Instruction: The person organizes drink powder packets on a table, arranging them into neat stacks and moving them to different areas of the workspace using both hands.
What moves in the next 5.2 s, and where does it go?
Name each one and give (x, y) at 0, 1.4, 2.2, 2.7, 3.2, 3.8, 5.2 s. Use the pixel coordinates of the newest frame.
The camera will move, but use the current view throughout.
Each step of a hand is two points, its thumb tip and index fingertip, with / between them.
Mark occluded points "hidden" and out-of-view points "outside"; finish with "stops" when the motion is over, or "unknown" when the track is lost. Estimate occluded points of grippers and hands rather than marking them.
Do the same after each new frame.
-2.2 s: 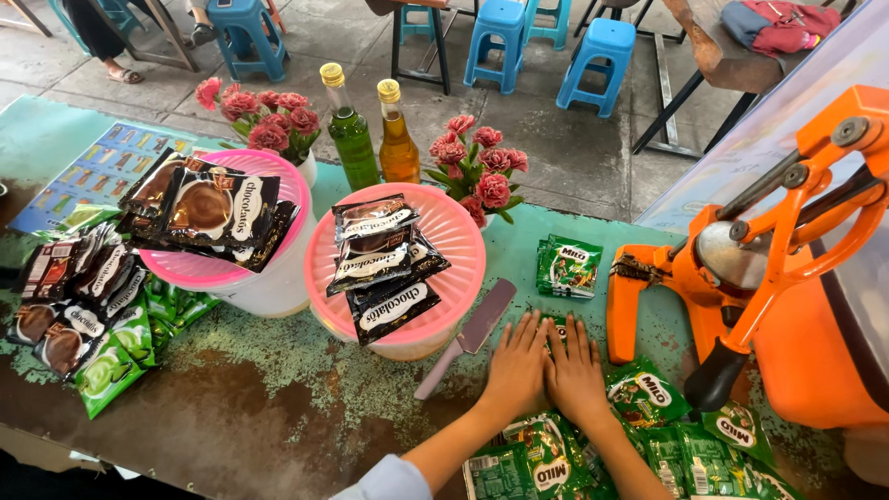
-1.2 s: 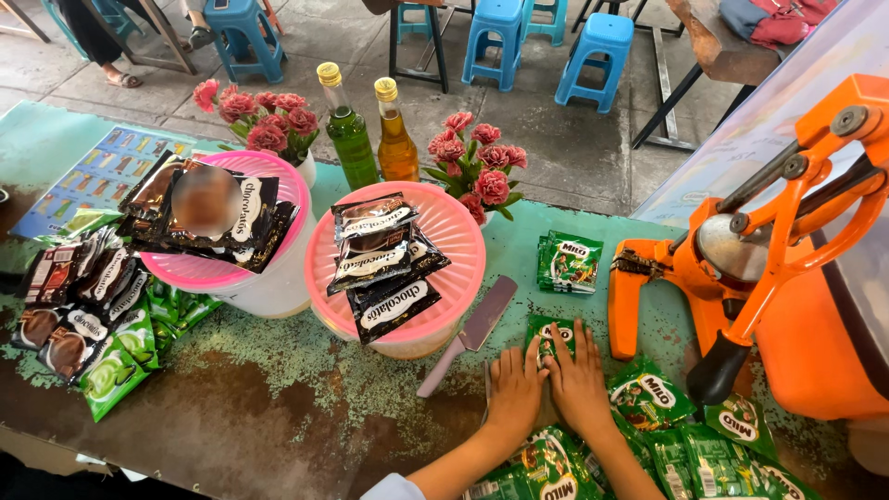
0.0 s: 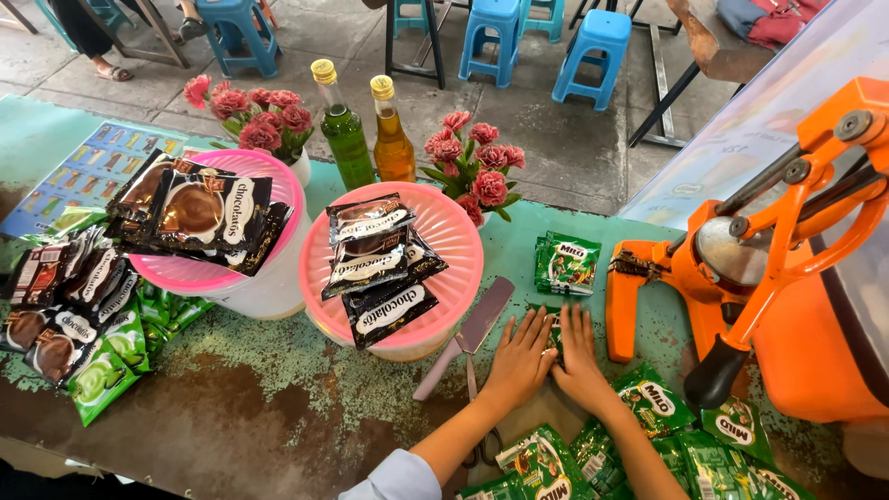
green Milo packet: (597, 456) (606, 445) (563, 319) (597, 328) (554, 316) (565, 333) (564, 328)
green Milo packet: (539, 468) (539, 468) (539, 468) (539, 468) (539, 468) (539, 468) (524, 446)
left hand: (553, 351)/(549, 316) (550, 350)/(553, 314) (545, 333)/(539, 330) (534, 327)/(542, 310) (549, 341)/(544, 305) (545, 339)/(531, 312) (542, 334)/(539, 317)
right hand: (551, 357)/(565, 309) (602, 429)/(603, 410) (606, 342)/(611, 331) (619, 356)/(622, 354) (585, 356)/(586, 332) (583, 352)/(595, 327) (531, 466)/(518, 414)

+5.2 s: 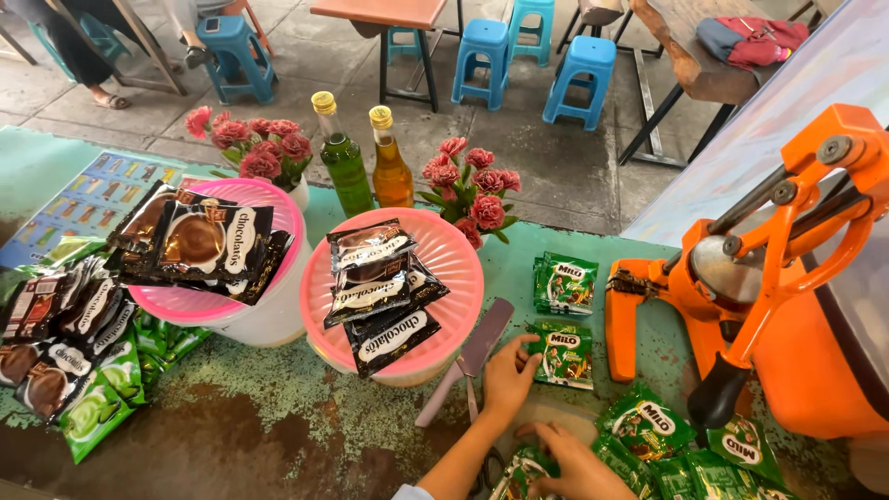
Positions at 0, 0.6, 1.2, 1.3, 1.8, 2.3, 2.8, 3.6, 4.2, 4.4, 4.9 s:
green Milo packet: (526, 474) (577, 399) (571, 356) (571, 357) (567, 367) (570, 350) (557, 347) (533, 375) (573, 423) (574, 352) (564, 352)
left hand: (539, 357)/(536, 339) (536, 355)/(535, 341) (555, 360)/(554, 341) (552, 358)/(554, 344) (560, 366)/(559, 355) (547, 355)/(550, 338) (523, 331)/(540, 333) (507, 328)/(521, 339) (560, 359)/(583, 374) (527, 331)/(553, 329) (546, 366)/(535, 330)
right hand: (533, 493)/(519, 440) (585, 397)/(593, 375) (606, 350)/(617, 357) (610, 351)/(624, 363) (585, 372)/(585, 363) (603, 388)/(579, 382) (580, 368)/(582, 356) (565, 403)/(553, 390) (585, 409)/(564, 407) (601, 354)/(594, 361) (579, 359)/(605, 341)

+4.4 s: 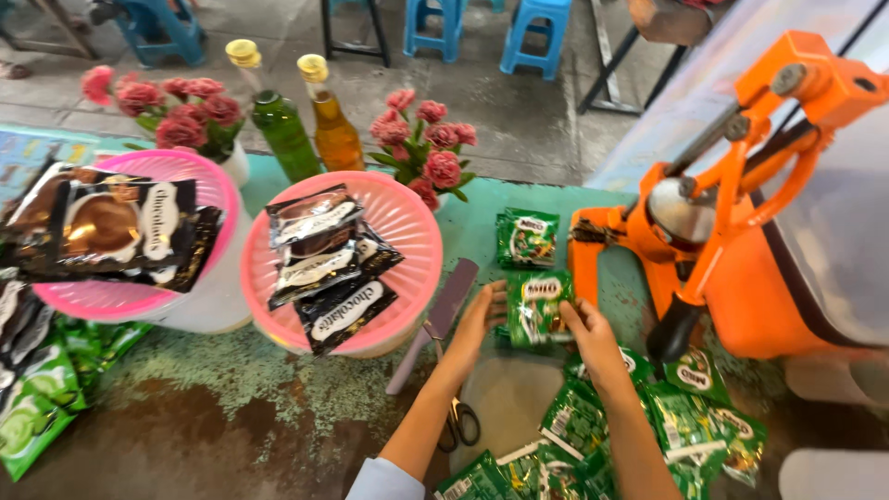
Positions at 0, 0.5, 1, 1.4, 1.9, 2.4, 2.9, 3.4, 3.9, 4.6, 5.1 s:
green Milo packet: (538, 307) (527, 306) (512, 306) (519, 304) stops
green Milo packet: (475, 482) (475, 482) hidden hidden hidden hidden (533, 355) (530, 357) (531, 363) (528, 350) (529, 342)
left hand: (491, 290)/(518, 285) (512, 323)/(501, 288) (511, 322)/(498, 290) (500, 313)/(493, 291) (495, 309)/(494, 292) (494, 308)/(496, 292) (533, 328)/(542, 327) (545, 344)/(537, 348) (546, 338)/(532, 345) (542, 339)/(527, 337) (535, 332)/(522, 332)
right hand: (565, 306)/(559, 313) (545, 313)/(569, 293) (516, 310)/(515, 282) (505, 380)/(503, 362) (490, 448)/(467, 439) (487, 463)/(490, 457) (575, 345)/(570, 346) (569, 341)/(567, 345) (563, 351)/(560, 344) (546, 348)/(549, 342) (541, 351)/(549, 342)

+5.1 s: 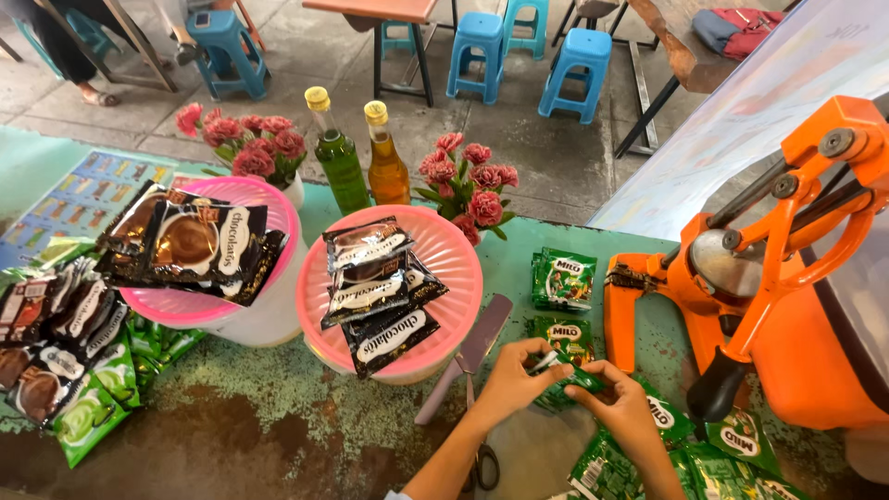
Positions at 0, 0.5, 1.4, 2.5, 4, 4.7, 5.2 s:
stack of green Milo packets: (563, 336) (563, 336) (563, 336) (568, 349) (539, 354) (545, 349) (556, 353)
green Milo packet: (565, 382) (564, 381) (580, 363) (562, 346) (543, 350) (548, 345) (560, 352)
left hand: (569, 372)/(555, 370) (567, 371)/(544, 372) (552, 352)/(555, 340) (562, 369)/(553, 326) (553, 381)/(530, 327) (555, 387)/(532, 322) (565, 391)/(529, 318)
right hand: (572, 392)/(581, 384) (574, 399)/(576, 381) (590, 378)/(594, 362) (585, 337)/(575, 322) (534, 351)/(537, 319) (533, 354)/(540, 318) (584, 370)/(585, 349)

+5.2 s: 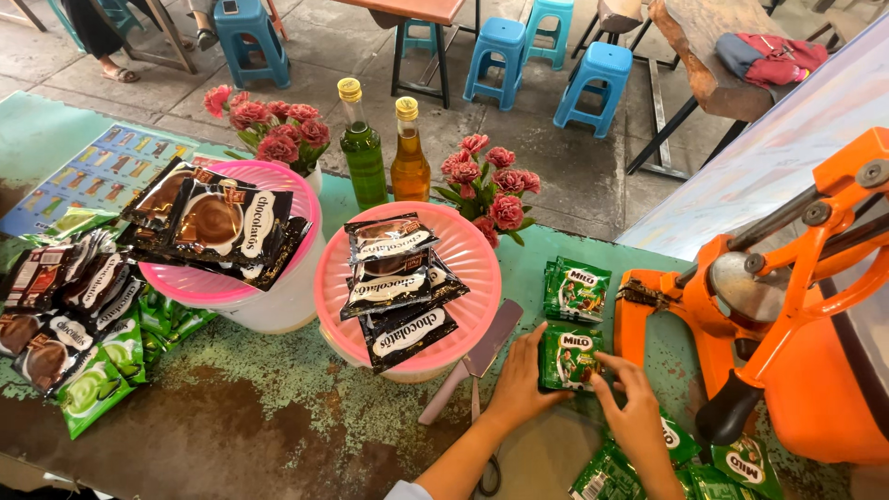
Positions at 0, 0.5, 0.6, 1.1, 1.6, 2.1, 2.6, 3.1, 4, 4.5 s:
left hand: (574, 397)/(542, 321) (560, 356)/(527, 319) (558, 361)/(525, 317) (556, 375)/(556, 323) (557, 363)/(544, 337) (554, 360)/(523, 330) (551, 362)/(523, 334) (551, 363)/(524, 332) (579, 393)/(566, 351) outside/(589, 455)
right hand: (594, 377)/(595, 356) (571, 351)/(608, 331) (570, 358)/(596, 339) (568, 377)/(590, 346) (567, 365)/(575, 344) (572, 368)/(601, 339) outside/(588, 491) outside/(621, 497) outside/(607, 484) (594, 481)/(606, 458)

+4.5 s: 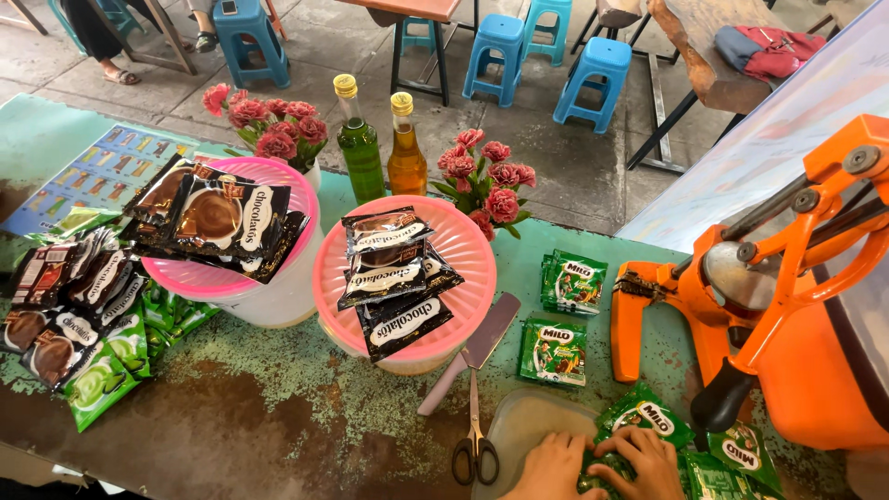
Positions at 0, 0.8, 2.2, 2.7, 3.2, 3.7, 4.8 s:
green Milo packet: (608, 472) (598, 402) (567, 363) stops
left hand: (601, 496)/(585, 447) (574, 392)/(577, 385) (553, 366)/(541, 362) (551, 372)/(543, 360) (543, 363)/(530, 359) (545, 369)/(529, 368) (550, 360)/(539, 359)
right hand: (591, 472)/(603, 449) (607, 399)/(611, 378) (586, 354)/(579, 346) (567, 370)/(570, 354) (566, 369)/(569, 356) (558, 376)/(559, 365) (573, 355)/(570, 348)

